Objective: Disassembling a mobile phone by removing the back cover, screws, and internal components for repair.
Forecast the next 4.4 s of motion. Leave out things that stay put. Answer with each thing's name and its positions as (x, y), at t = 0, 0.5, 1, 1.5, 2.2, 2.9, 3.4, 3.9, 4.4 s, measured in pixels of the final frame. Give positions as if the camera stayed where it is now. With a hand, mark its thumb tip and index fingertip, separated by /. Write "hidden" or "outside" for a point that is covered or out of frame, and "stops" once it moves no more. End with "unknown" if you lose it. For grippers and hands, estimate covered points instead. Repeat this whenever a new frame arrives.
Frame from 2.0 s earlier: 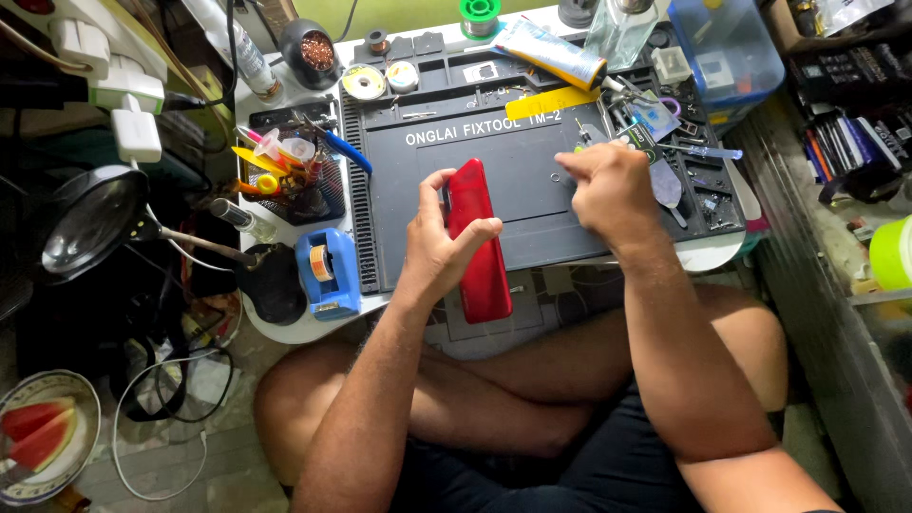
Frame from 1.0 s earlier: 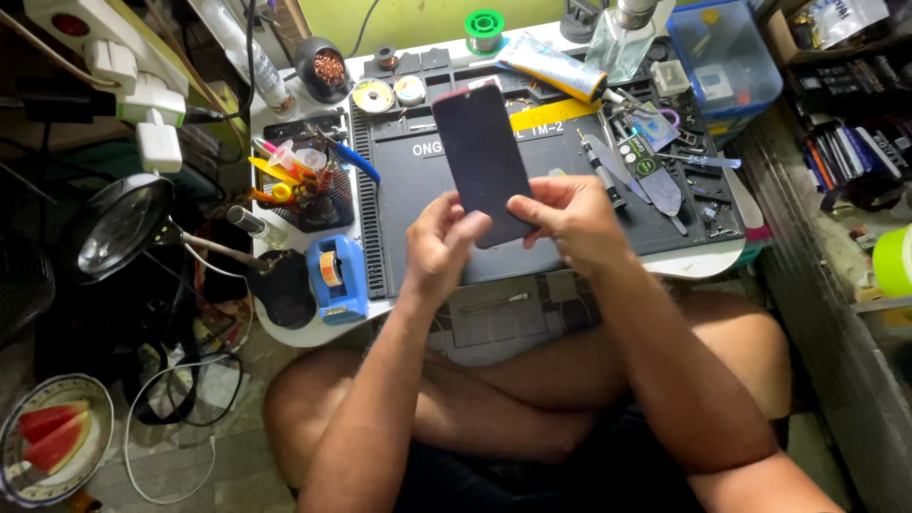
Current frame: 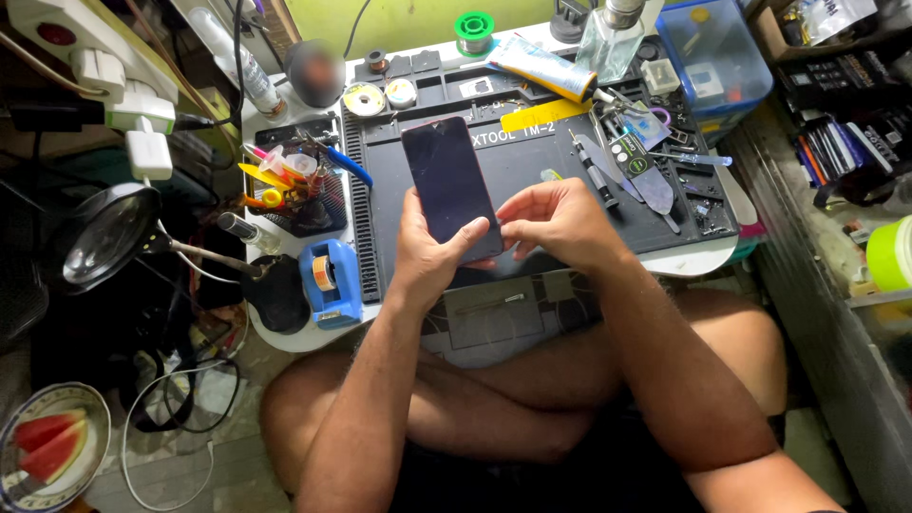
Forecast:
smartphone with cracked black screen: (452, 191) (450, 194) (433, 190) (436, 198) (431, 205) (443, 213) (450, 213) (461, 221) (467, 221)
small SIM card tray: hidden (497, 228) (493, 194) (490, 162) (497, 165) stops
yellow-green toothbrush: (554, 178) (554, 178) hidden hidden (570, 193) (577, 174) stops
left hand: (483, 216)/(450, 193) (480, 220)/(446, 186) (462, 207)/(431, 193) (452, 198)/(430, 190) (433, 205)/(428, 184) (461, 210)/(444, 199) (461, 208)/(448, 195) (474, 217)/(453, 193) (489, 225)/(460, 190)
right hand: (502, 233)/(499, 217) (504, 238)/(496, 222) (519, 204)/(515, 193) (506, 140)/(503, 136) (581, 211)/(584, 203) (558, 176)/(568, 164) (485, 246)/(474, 226) (489, 257)/(480, 233) (493, 262)/(482, 235)

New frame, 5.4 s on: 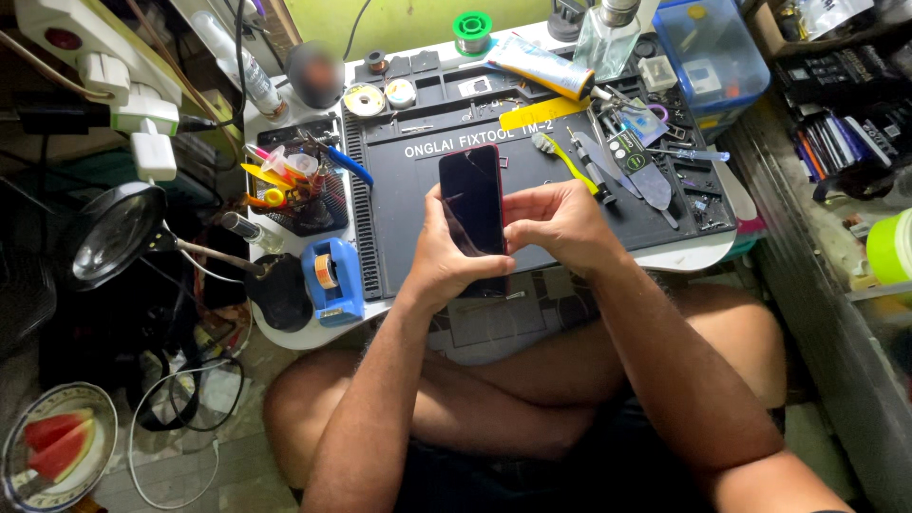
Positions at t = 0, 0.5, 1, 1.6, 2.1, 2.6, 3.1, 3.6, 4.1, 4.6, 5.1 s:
smartphone with cracked black screen: (473, 219) (478, 224) (488, 228) (501, 233) (503, 238) (503, 239) (500, 223) (503, 203) (497, 199) (496, 199) (502, 208)
left hand: (504, 264)/(451, 186) (520, 271)/(466, 179) (524, 281)/(470, 177) (521, 296)/(480, 184) (518, 298)/(483, 187) (527, 276)/(491, 184) (510, 267)/(487, 173) (522, 238)/(490, 146) (512, 249)/(488, 156) (512, 249)/(488, 158) (519, 256)/(499, 163)
right hand: (502, 238)/(492, 206) (500, 225)/(492, 196) (507, 212)/(502, 187) (540, 189)/(531, 163) (547, 190)/(534, 169) (552, 196)/(541, 178) (550, 190)/(546, 171) (548, 197)/(546, 153) (544, 210)/(539, 169) (546, 212)/(540, 168) (548, 221)/(532, 180)

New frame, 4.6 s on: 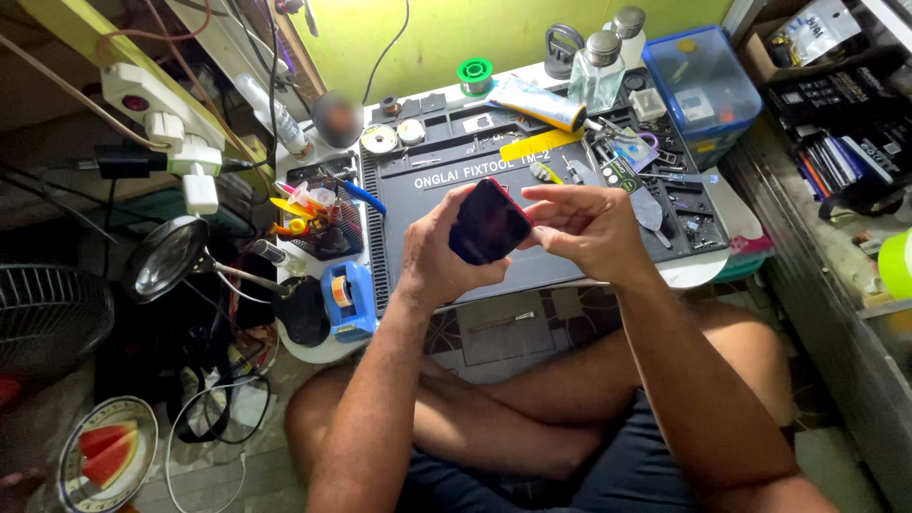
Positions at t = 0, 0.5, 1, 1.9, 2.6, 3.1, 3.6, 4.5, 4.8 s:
smartphone with cracked black screen: (489, 224) (494, 231) (500, 251) (505, 263) (483, 218) (445, 229) stops
left hand: (505, 269)/(480, 188) (510, 275)/(490, 192) (506, 295)/(508, 207) (504, 302)/(515, 218) (488, 246)/(454, 157) (467, 200)/(377, 209) (465, 205)/(385, 212) (474, 214)/(391, 211) (482, 216)/(386, 195)
right hand: (534, 235)/(526, 195) (537, 243)/(520, 206) (542, 261)/(522, 218) (538, 251)/(522, 226) (532, 216)/(528, 184) (491, 267)/(485, 211) (504, 261)/(495, 220) (511, 252)/(501, 236) (514, 258)/(504, 246)

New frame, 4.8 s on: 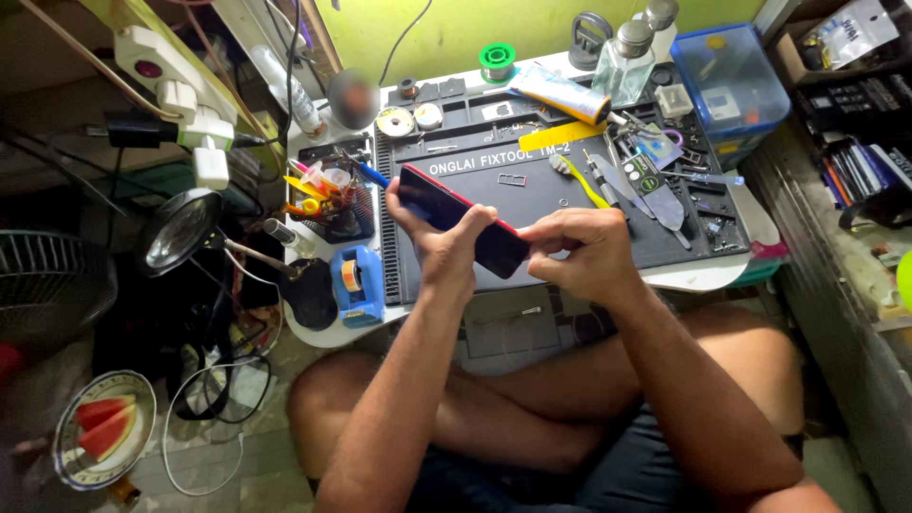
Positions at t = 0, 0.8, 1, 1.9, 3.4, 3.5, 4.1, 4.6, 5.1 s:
smartphone with cracked black screen: (463, 221) (472, 221) (482, 223) (487, 216) (497, 225) (500, 226) (508, 230) (511, 235) (513, 235)
left hand: (502, 206)/(402, 179) (511, 234)/(409, 149) (483, 234)/(420, 170) (525, 289)/(436, 180) (522, 301)/(452, 182) (522, 302)/(457, 182) (523, 302)/(467, 185) (513, 308)/(479, 189) (516, 309)/(481, 188)
right hand: (533, 251)/(524, 238) (523, 271)/(509, 241) (515, 281)/(493, 243) (520, 261)/(504, 231) (517, 231)/(508, 206) (519, 230)/(511, 208) (521, 230)/(517, 218) (535, 210)/(533, 168) (541, 212)/(540, 168)

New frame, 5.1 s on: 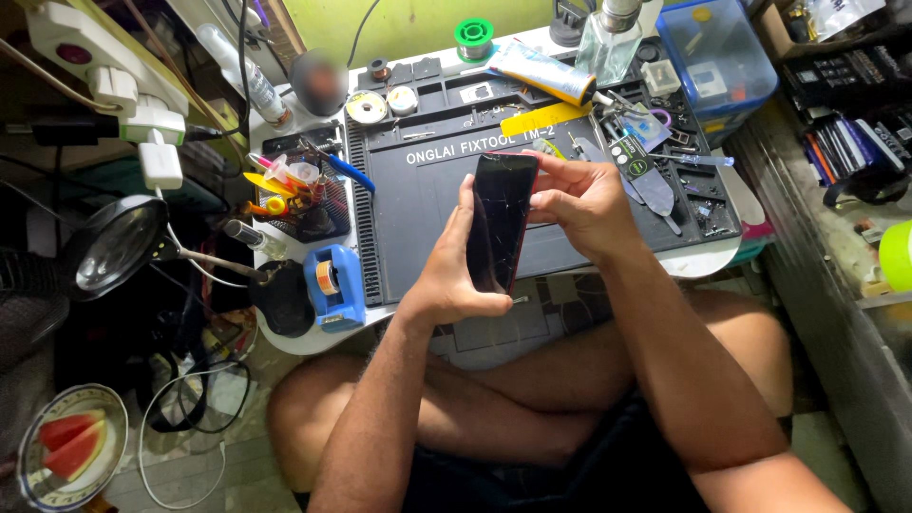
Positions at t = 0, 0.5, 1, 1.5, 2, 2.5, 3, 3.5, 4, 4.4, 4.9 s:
smartphone with cracked black screen: (500, 225) (501, 226) (500, 225) (500, 226) (505, 228) (502, 230) (502, 235) (505, 236) (451, 201) (425, 211) (425, 222)
red phone back cover: hidden hidden hidden hidden hidden hidden hidden hidden (485, 197) (504, 181) (515, 163)
left hand: (506, 303)/(464, 175) (506, 304)/(461, 175) (504, 302)/(461, 175) (506, 304)/(461, 175) (515, 308)/(465, 173) (502, 311)/(463, 174) (497, 331)/(467, 174) (496, 321)/(475, 175) (442, 257)/(461, 168) (425, 243)/(452, 172) (445, 238)/(451, 196)
right hand: (528, 200)/(526, 152) (528, 203)/(527, 152) (529, 205)/(528, 148) (525, 206)/(527, 145) (534, 205)/(532, 150) (539, 192)/(532, 162) (547, 195)/(538, 175) (558, 174)/(539, 168) (493, 222)/(481, 198) (533, 197)/(519, 176) (551, 200)/(553, 163)

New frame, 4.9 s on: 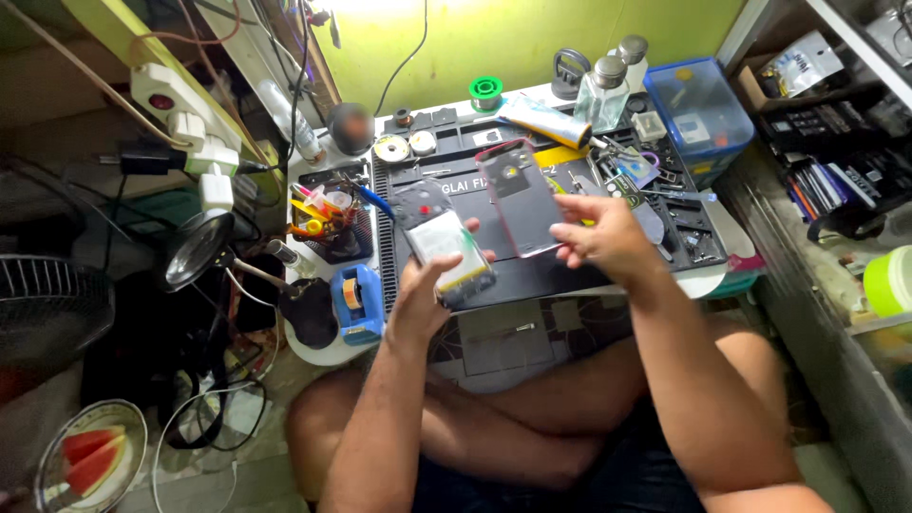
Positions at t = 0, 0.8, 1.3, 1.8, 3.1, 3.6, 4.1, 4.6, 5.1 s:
smartphone with cracked black screen: (443, 244) (437, 260) (441, 259) (467, 247) (487, 251) (495, 250) (497, 252) (501, 251) (505, 250)
red phone back cover: (522, 197) (460, 216) (456, 198) stops
left hand: (460, 258)/(466, 223) (460, 264)/(458, 244) (462, 263)/(463, 244) (438, 230)/(469, 217) (450, 250)/(419, 206) (484, 298)/(451, 230) (489, 298)/(451, 236) (492, 291)/(456, 233) (495, 287)/(460, 235)
right hand: (554, 229)/(555, 198) (514, 204)/(506, 181) (501, 218)/(503, 201) (510, 228)/(496, 217) (520, 280)/(502, 226) (574, 217)/(576, 210) (556, 217)/(562, 216) (598, 198)/(593, 193) (587, 207)/(592, 204)

